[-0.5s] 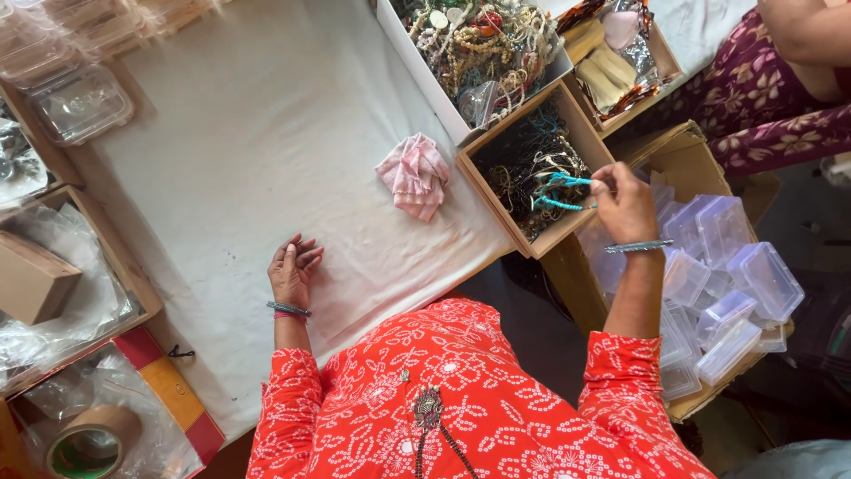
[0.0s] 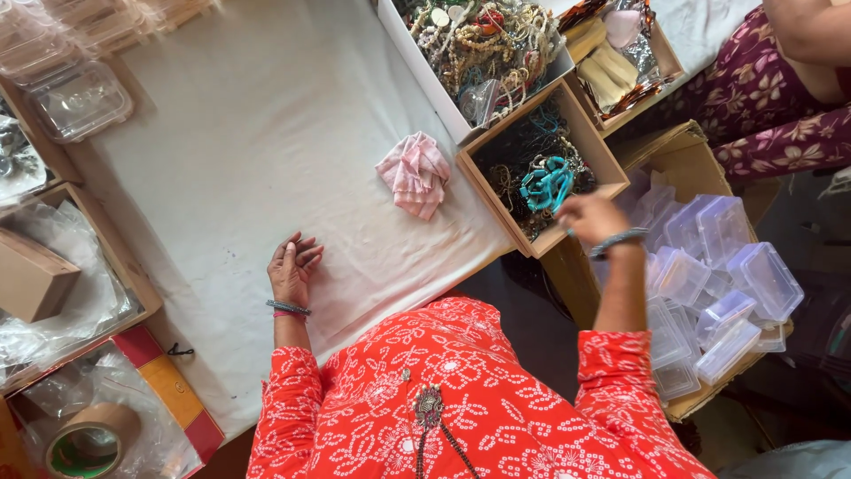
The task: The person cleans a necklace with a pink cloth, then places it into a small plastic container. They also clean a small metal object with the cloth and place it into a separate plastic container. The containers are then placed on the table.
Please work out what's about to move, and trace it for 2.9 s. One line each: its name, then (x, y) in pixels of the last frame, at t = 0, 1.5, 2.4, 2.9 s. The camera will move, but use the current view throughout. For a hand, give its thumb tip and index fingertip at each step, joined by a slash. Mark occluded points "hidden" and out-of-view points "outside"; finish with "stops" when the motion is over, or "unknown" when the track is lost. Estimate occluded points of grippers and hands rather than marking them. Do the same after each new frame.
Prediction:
turquoise bead necklace: (547, 186) (546, 223) stops
cream bead necklace: hidden (553, 157) (587, 121) (339, 228)
right hand: (563, 221)/(556, 217) (558, 155)/(560, 148) (651, 88)/(658, 96) (370, 205)/(371, 200)

